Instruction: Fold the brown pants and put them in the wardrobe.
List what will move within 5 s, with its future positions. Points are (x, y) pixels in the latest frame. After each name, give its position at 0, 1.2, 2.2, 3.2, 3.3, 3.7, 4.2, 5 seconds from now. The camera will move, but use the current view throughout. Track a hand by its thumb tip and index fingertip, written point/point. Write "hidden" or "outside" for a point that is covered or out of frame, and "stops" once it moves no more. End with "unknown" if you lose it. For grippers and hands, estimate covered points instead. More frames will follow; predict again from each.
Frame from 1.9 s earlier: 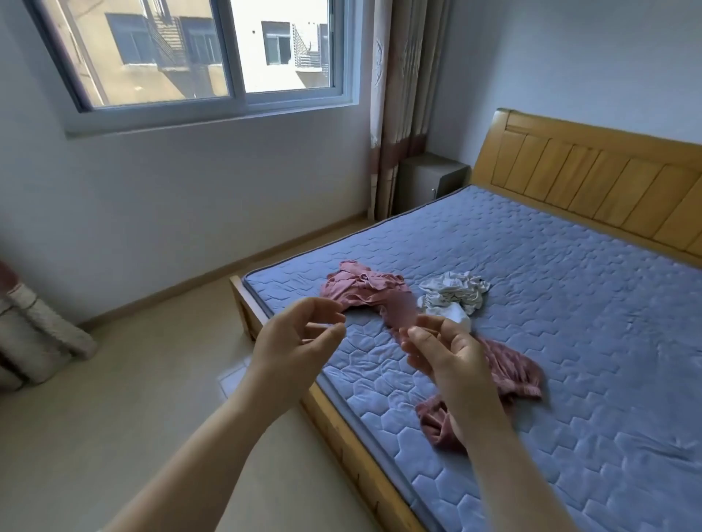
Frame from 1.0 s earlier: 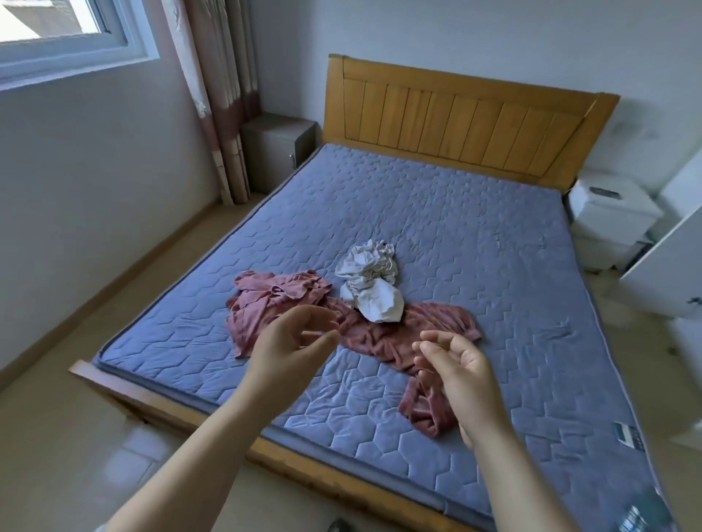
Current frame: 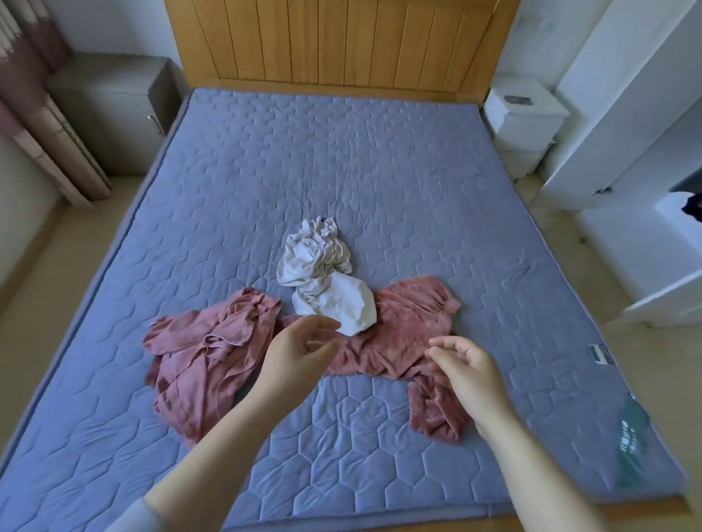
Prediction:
brown fleece pants: (395, 335) (395, 345) (402, 328) (417, 328) (417, 320) (398, 297) (349, 186) (377, 58)
left hand: (335, 342)/(340, 328) (369, 353)/(373, 348) (400, 346)/(397, 328) (374, 275)/(367, 288) (367, 264)/(359, 280) (369, 227)/(341, 228) outside outside
right hand: (429, 350)/(428, 347) (433, 365)/(436, 366) (407, 332)/(406, 340) (387, 321)/(389, 325) (395, 314)/(398, 311) (437, 235)/(430, 231) outside outside

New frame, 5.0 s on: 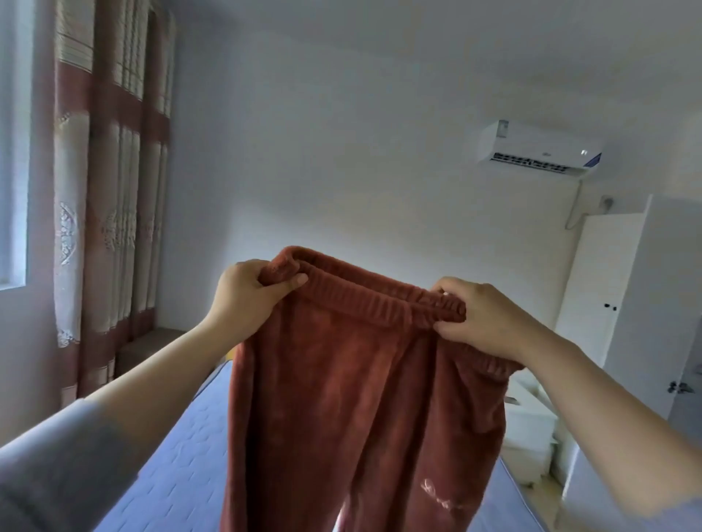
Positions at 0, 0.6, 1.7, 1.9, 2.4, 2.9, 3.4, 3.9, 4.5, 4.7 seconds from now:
brown fleece pants: (356, 411) (352, 415) (345, 447) (366, 437) (384, 429) (376, 436) (377, 453) (386, 462) (348, 445) (351, 444)
left hand: (302, 273)/(282, 287) (283, 267)/(267, 293) (270, 302)/(255, 327) (281, 298)/(271, 317) (303, 294)/(297, 306) (368, 321)/(383, 319) (364, 330)/(381, 335) (373, 350)/(385, 340) (325, 339)/(343, 313) (326, 351)/(340, 311)
right hand: (435, 327)/(426, 307) (464, 343)/(450, 315) (457, 405)/(470, 408) (465, 340)/(470, 340) (478, 329)/(478, 333) (408, 333)/(392, 311) (378, 350)/(384, 323) (386, 343)/(401, 339) (398, 367)/(407, 357) (395, 347)/(400, 341)

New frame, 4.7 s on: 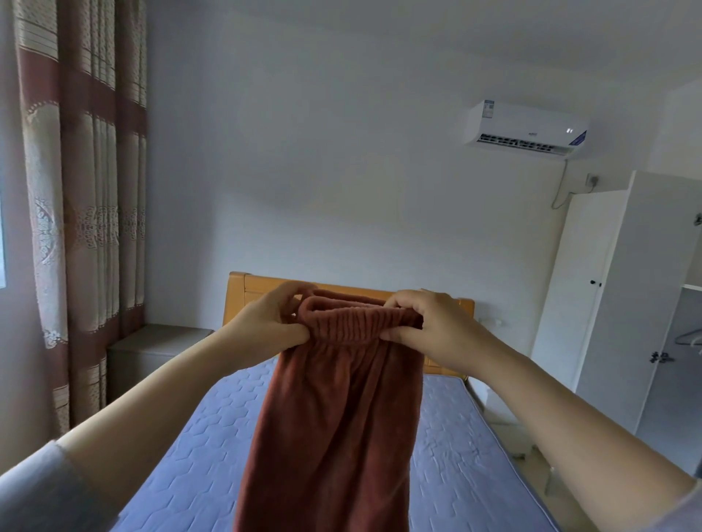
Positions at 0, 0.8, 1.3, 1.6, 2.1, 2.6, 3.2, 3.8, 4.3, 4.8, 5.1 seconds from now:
brown fleece pants: (337, 428) (302, 421) (271, 436) (295, 434) (312, 468) (328, 466) (361, 478) (378, 479) (378, 478) (414, 512) outside
left hand: (309, 338)/(323, 297) (280, 327)/(284, 289) (281, 343)/(282, 326) (308, 324)/(300, 314) (305, 316)/(307, 297) (298, 307)/(298, 287) (266, 334)/(259, 313) (277, 371)/(265, 349) (259, 390)/(258, 375) (272, 428)/(272, 435) (325, 458)/(326, 459)
right hand: (378, 330)/(382, 324) (339, 329)/(334, 320) (297, 334)/(297, 325) (339, 363)/(346, 375) (351, 466)/(355, 492) (361, 467)/(358, 489) (425, 466)/(413, 454) (447, 444)/(447, 435) (458, 421)/(475, 418) (503, 433)/(510, 435) (605, 494)/(609, 495)

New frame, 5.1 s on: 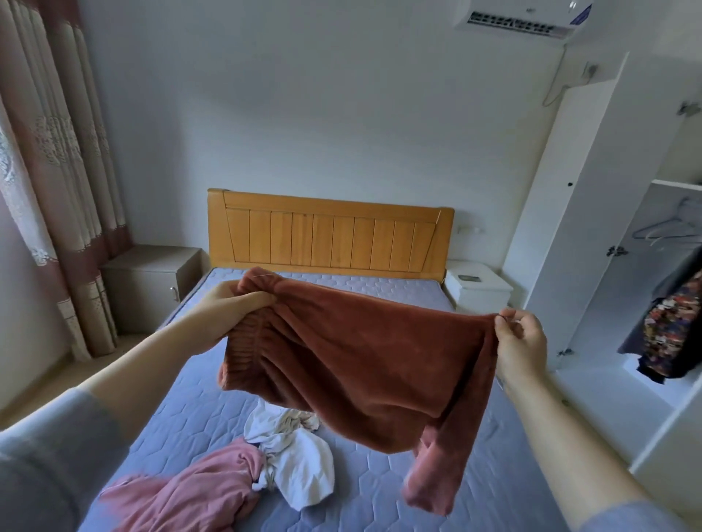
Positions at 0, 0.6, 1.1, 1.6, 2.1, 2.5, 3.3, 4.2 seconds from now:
brown fleece pants: (378, 367) outside outside outside outside outside outside outside
left hand: (273, 299)/(275, 301) (207, 497)/(213, 497) outside outside outside outside outside outside
right hand: (498, 319)/(498, 317) (523, 485)/(515, 475) (336, 528)/(333, 528) (251, 525)/(245, 527) outside outside outside outside

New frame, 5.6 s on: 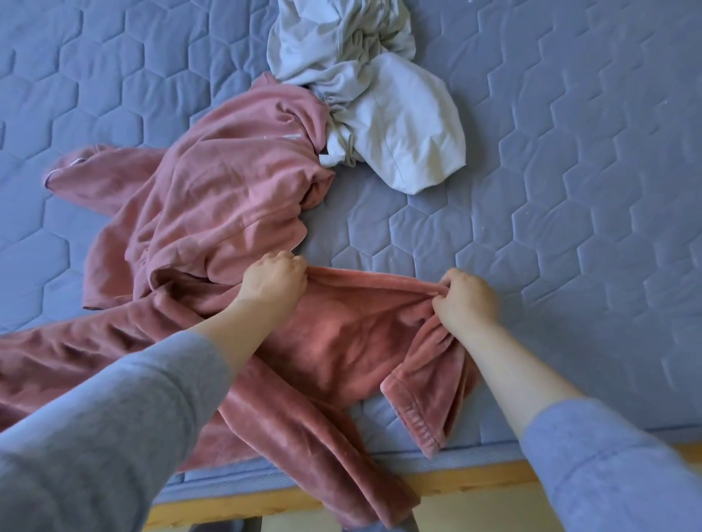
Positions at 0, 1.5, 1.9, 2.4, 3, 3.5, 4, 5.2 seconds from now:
brown fleece pants: (263, 367) (313, 363) (328, 352) (345, 350) (361, 345) (311, 364) (319, 367) (241, 380)
left hand: (300, 268)/(294, 267) (362, 268)/(358, 266) (359, 264)/(355, 264) (390, 260)/(383, 256) (414, 253)/(413, 247) (369, 279)/(365, 260) (359, 297)/(358, 287) (270, 383)/(283, 362)
right hand: (443, 293)/(441, 287) (471, 322)/(488, 292) (556, 294)/(543, 308) (533, 320)/(546, 332) (539, 268)/(539, 274) (561, 313)/(575, 322) (560, 321)/(575, 332) (331, 452)/(339, 455)

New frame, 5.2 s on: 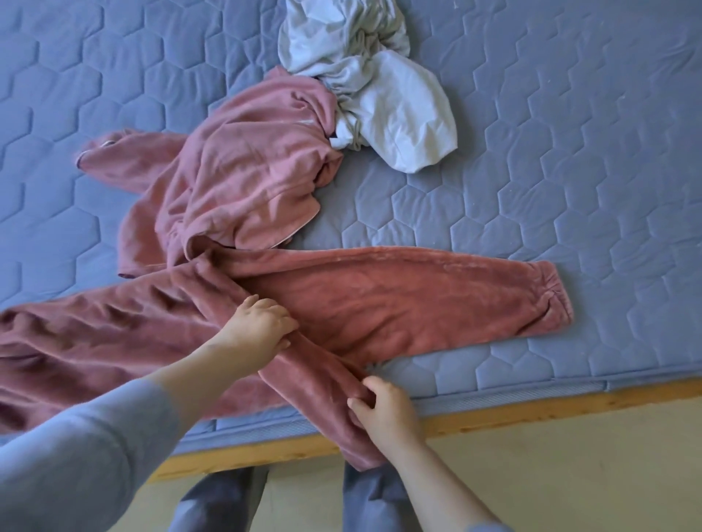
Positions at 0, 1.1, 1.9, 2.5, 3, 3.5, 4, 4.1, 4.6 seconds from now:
brown fleece pants: (269, 335) (262, 338) (308, 325) (363, 321) (381, 316) (408, 315) (410, 314) (412, 314) (387, 290)
left hand: (294, 337)/(303, 321) (313, 318)/(293, 308) (345, 283)/(332, 274) (431, 275)/(424, 270) (448, 269)/(439, 265) (473, 268)/(467, 268) (468, 253)/(454, 252) (464, 251)/(452, 253) (458, 270)/(453, 262)
right hand: (351, 393)/(358, 396) (399, 314)/(409, 322) (486, 333)/(503, 340) (544, 347)/(575, 342) (546, 301)/(578, 290) (539, 306)/(558, 319) (555, 271)/(566, 290) (559, 267)/(567, 284) (561, 287)/(570, 288)

